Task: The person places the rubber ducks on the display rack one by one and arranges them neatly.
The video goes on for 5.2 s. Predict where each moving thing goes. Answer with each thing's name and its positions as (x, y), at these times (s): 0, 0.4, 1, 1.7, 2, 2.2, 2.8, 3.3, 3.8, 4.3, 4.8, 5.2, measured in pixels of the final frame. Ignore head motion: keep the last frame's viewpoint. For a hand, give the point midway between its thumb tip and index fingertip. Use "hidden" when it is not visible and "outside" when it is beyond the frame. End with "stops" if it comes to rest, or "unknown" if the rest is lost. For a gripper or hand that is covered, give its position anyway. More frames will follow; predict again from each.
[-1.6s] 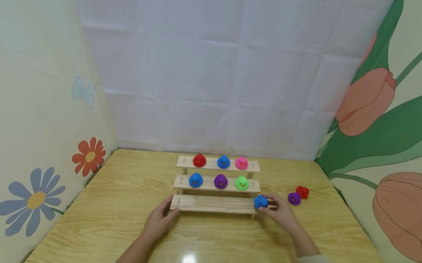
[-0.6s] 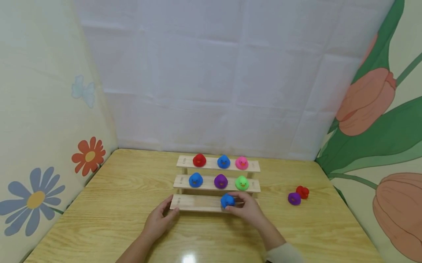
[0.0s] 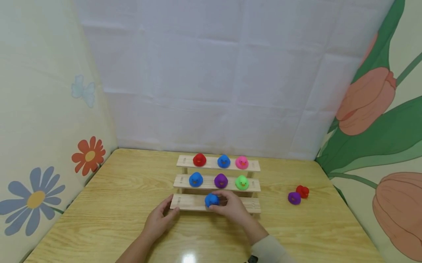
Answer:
blue rubber duck: (212, 200) (202, 200) (194, 201) stops
right hand: (197, 199) (187, 198) (178, 199) (177, 198) (179, 197) (181, 197) (194, 196) (207, 197) (221, 196) (241, 192) (259, 188) (271, 189)

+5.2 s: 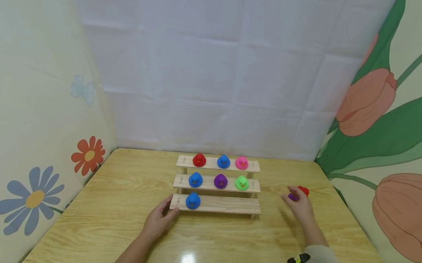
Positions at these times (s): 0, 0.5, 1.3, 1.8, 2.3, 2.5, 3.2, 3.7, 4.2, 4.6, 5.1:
purple rubber duck: (293, 197) (294, 198) (294, 198) (294, 197) (289, 196) (287, 195) (278, 190) (272, 188) (261, 188) (252, 192) (241, 195)
right hand: (271, 190) (277, 193) (279, 194) (278, 195) (274, 194) (270, 192) (263, 188) (257, 185) (246, 186) (236, 190) (226, 194)

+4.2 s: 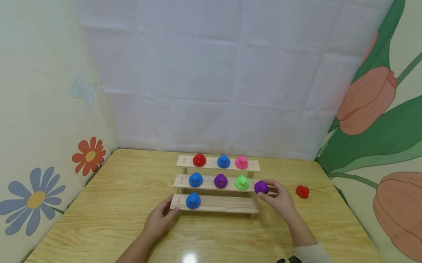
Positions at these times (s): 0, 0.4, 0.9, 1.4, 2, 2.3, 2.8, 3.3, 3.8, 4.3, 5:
purple rubber duck: (261, 188) (252, 192) (241, 195) (230, 199) (222, 202) stops
right hand: (246, 186) (237, 190) (226, 193) (214, 197) (207, 202) (205, 201) (205, 201) (205, 200) (212, 198) (226, 197) (254, 190)

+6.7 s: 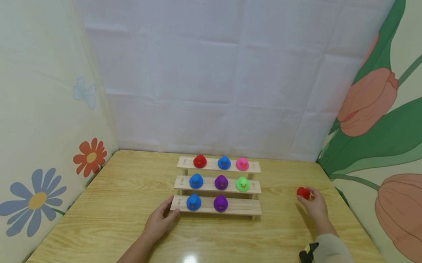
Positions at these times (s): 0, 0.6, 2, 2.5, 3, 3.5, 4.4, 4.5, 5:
red rubber duck: (303, 193) (301, 192) (296, 195) (292, 195) (287, 192) (280, 190) (262, 195) (260, 196) (252, 200)
right hand: (288, 191) (286, 190) (281, 192) (277, 194) (272, 192) (264, 189) (247, 193) (245, 194) (237, 198)

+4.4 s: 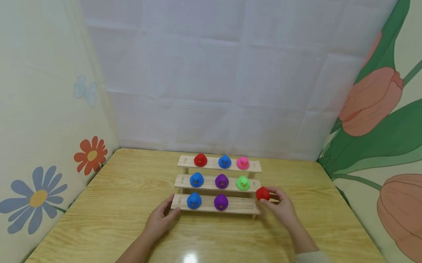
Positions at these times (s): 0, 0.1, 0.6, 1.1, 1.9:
red rubber duck: (263, 194) (261, 195) (253, 199) (246, 203) hidden
right hand: (248, 192) (246, 193) (238, 197) (231, 202) unknown

